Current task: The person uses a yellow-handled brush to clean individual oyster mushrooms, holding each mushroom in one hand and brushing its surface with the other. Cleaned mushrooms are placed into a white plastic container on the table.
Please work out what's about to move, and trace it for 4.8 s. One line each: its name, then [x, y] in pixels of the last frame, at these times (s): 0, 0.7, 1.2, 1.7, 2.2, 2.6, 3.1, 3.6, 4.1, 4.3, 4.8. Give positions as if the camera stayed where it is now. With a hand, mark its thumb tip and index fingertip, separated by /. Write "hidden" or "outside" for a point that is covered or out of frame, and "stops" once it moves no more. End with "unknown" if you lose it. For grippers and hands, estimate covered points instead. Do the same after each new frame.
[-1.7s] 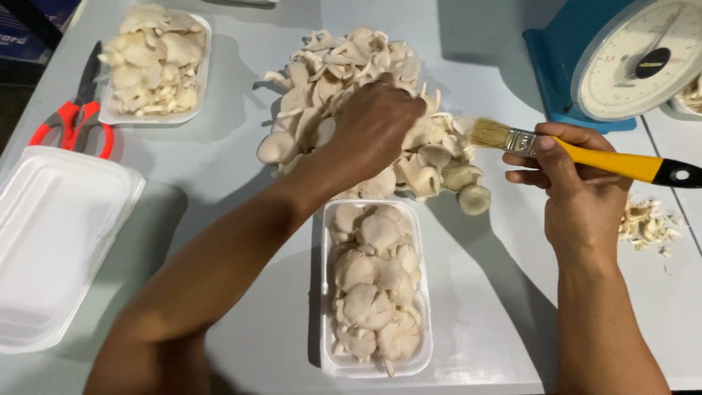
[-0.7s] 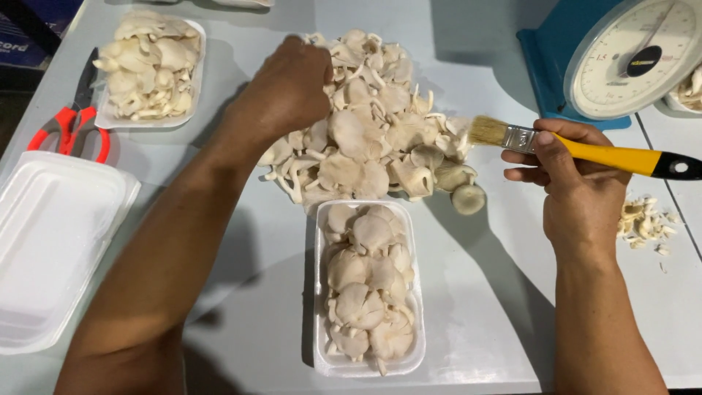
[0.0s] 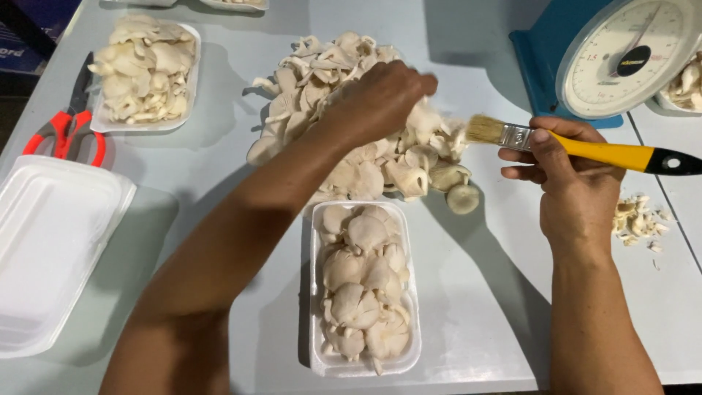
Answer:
yellow-handled brush: [585, 148] [557, 168] [550, 180] [531, 189] [522, 197] [505, 218] [505, 219] [511, 211] [498, 238] [528, 239] [532, 252]
broad cream oyster mushroom: hidden [378, 145] [393, 180] [388, 186] [385, 176] [394, 170] [398, 168] [398, 174] stops
left hand: [385, 96]/[422, 98] [364, 167]/[371, 160] [373, 194]/[406, 193] [362, 194]/[396, 203] [354, 190]/[386, 200] [365, 188]/[388, 202] [370, 186]/[391, 197] [374, 190]/[407, 186] [380, 188]/[407, 188] [366, 183]/[392, 186] [365, 183]/[386, 195]
right hand: [538, 128]/[536, 128] [525, 155]/[518, 133] [515, 174]/[507, 154] [505, 188]/[498, 168] [504, 191]/[498, 175] [470, 219]/[469, 193] [472, 219]/[471, 197] [480, 210]/[476, 186] [456, 225]/[454, 209] [498, 221]/[494, 218] [520, 236]/[515, 247]

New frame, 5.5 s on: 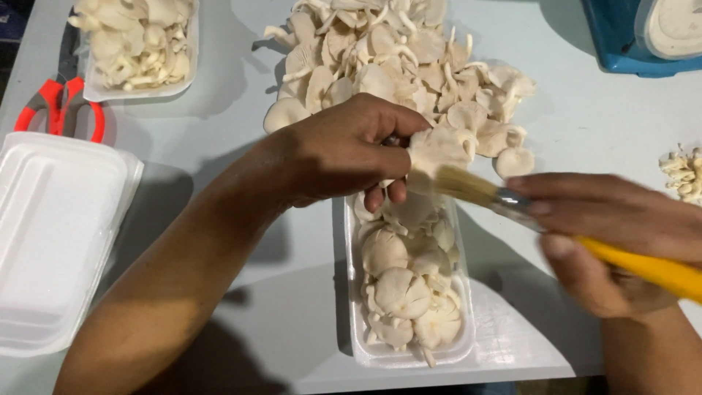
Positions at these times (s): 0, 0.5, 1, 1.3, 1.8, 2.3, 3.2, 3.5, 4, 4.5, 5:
yellow-handled brush: [581, 241] [593, 244] [590, 244] [580, 243] [574, 200] [603, 204] [591, 198] [595, 177] [570, 210] [565, 202] [571, 207]
broad cream oyster mushroom: [438, 159] [436, 162] [438, 164] [435, 166] [443, 162] [441, 156] [445, 159] [439, 145] [440, 145] [441, 143] [444, 127]
left hand: [410, 171]/[432, 183] [404, 173]/[416, 189] [402, 175]/[431, 191] [403, 176]/[436, 190] [415, 177]/[445, 188] [413, 170]/[441, 177] [417, 176]/[448, 177] [404, 160]/[432, 166] [405, 165]/[440, 159] [425, 163]/[450, 166] [408, 154]/[431, 127]
right hand: [548, 229]/[536, 221] [562, 235]/[539, 228] [557, 235]/[537, 225] [547, 233]/[531, 228] [545, 200]/[532, 167] [587, 203]/[563, 176] [562, 192]/[548, 165] [590, 165]/[567, 144] [538, 206]/[519, 190] [550, 210]/[534, 169] [546, 200]/[534, 182]

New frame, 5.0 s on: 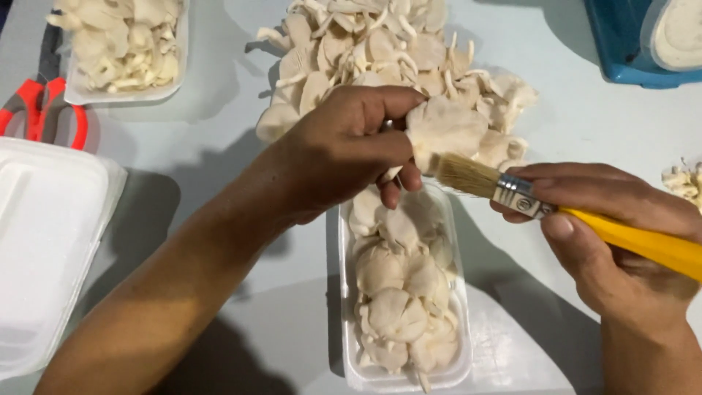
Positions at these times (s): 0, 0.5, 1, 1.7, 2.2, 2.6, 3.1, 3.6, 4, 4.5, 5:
yellow-handled brush: [576, 217] [551, 212] [572, 205] [556, 198] [555, 196] [573, 181] [566, 186] [554, 196] [546, 191] [521, 196] [492, 202]
broad cream oyster mushroom: [446, 132] [445, 137] [436, 125] [439, 122] [446, 140] [447, 142] [440, 151] [431, 162] [424, 162] [382, 199] [369, 196]
left hand: [410, 160]/[433, 131] [401, 152]/[441, 140] [395, 146]/[416, 102] [403, 150]/[427, 157] [410, 159]/[448, 167] [405, 155]/[448, 155] [406, 167]/[425, 131] [405, 177]/[436, 175] [395, 181]/[410, 147] [347, 195]/[385, 167] [340, 190]/[377, 170]
right hand: [550, 210]/[538, 190] [538, 227]/[527, 188] [572, 209]/[554, 176] [543, 204]/[525, 160] [541, 204]/[528, 170] [572, 193]/[556, 151] [528, 184]/[513, 158] [516, 192]/[496, 165] [520, 192]/[501, 168] [505, 203]/[483, 204] [482, 204]/[458, 201]

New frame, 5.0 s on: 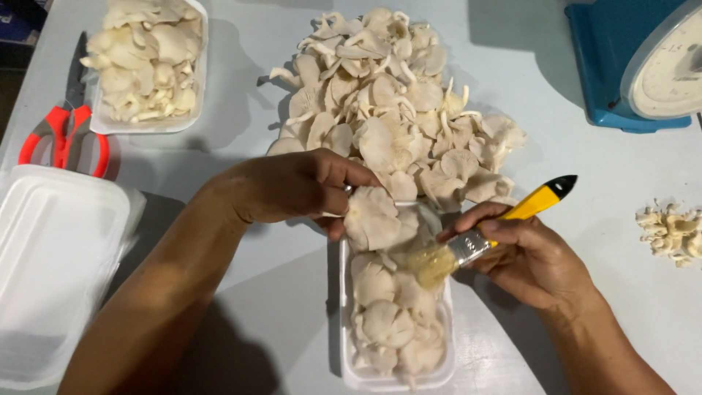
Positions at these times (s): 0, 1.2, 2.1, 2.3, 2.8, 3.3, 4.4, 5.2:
yellow-handled brush: [494, 228] [506, 220] [538, 231] [578, 218] [535, 260] [554, 284] [553, 302] [540, 299]
broad cream oyster mushroom: [372, 217] [378, 212] [414, 204] [408, 184] [423, 186] [418, 176] [420, 182] [424, 199]
left hand: [344, 211]/[380, 190] [347, 209]/[376, 179] [387, 217]/[418, 214] [368, 192]/[387, 209] [393, 206]/[421, 207] [392, 197]/[397, 149] [393, 201]/[398, 151] [392, 216]/[418, 183]
right hand: [484, 230]/[460, 224] [493, 218]/[468, 211] [491, 230]/[478, 205] [541, 206]/[532, 191] [489, 252]/[488, 220] [506, 258]/[500, 249] [495, 270]/[487, 265] [484, 272]/[479, 257]

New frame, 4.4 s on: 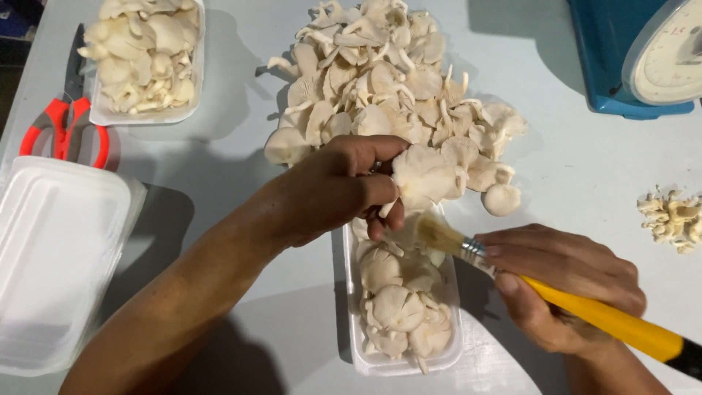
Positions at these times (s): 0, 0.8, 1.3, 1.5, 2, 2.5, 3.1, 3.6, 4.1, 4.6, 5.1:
yellow-handled brush: [559, 296] [546, 293] [564, 295] [565, 295] [556, 286] [579, 257] [593, 233] [615, 197] [618, 197] [612, 198] [607, 203]
broad cream oyster mushroom: [422, 176] [427, 193] [422, 197] [419, 202] [430, 212] [430, 210] [428, 193] [423, 161] [429, 212] [438, 260] [430, 271]
left hand: [394, 196]/[399, 145] [394, 210]/[420, 177] [388, 215]/[410, 170] [386, 214]/[413, 168] [406, 225]/[437, 229] [397, 226]/[439, 190] [393, 210]/[419, 161] [418, 166]/[403, 129] [424, 213]/[429, 207] [440, 243]/[433, 248] [445, 256]/[435, 263]
right hand: [499, 264]/[492, 259] [488, 267]/[483, 251] [519, 283]/[510, 275] [511, 276]/[495, 265] [496, 265]/[496, 250] [527, 236]/[520, 230] [563, 229]/[544, 208] [599, 191]/[596, 166] [597, 186]/[597, 162] [586, 183]/[588, 162] [573, 185]/[572, 167]

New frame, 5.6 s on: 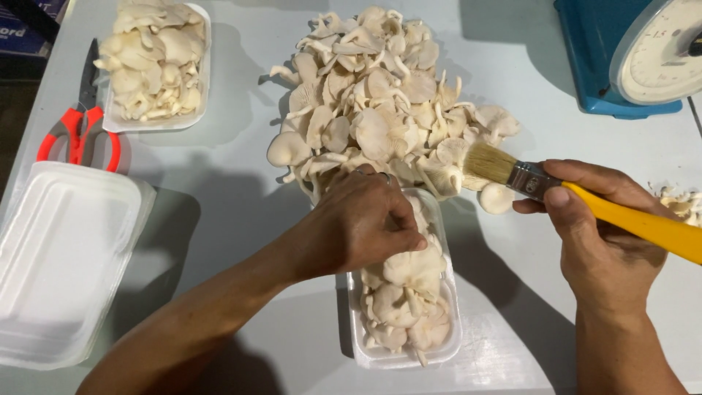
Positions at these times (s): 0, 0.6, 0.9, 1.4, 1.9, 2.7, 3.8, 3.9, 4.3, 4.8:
yellow-handled brush: [587, 201] [586, 207] [581, 211] [546, 244] [528, 248] [536, 222] [640, 170] [640, 169] [644, 167] [618, 168]
broad cream oyster mushroom: [415, 264] [414, 266] [413, 267] [405, 267] [400, 267] [403, 269] [397, 274] stops
left hand: [424, 244]/[398, 257] [408, 253]/[396, 260] [395, 256]/[389, 256] [386, 237]/[398, 247] [390, 227]/[387, 244] [388, 242]/[388, 254] [425, 110]/[431, 132] [431, 117]/[432, 130] [435, 115]/[423, 115] [388, 154]/[396, 123]
right hand: [553, 184]/[552, 168] [554, 193]/[549, 176] [544, 199]/[539, 178] [482, 266]/[462, 252] [471, 268]/[450, 255] [480, 234]/[466, 222] [596, 149]/[590, 142] [597, 147]/[591, 141] [596, 146]/[590, 137] [584, 145]/[573, 137]

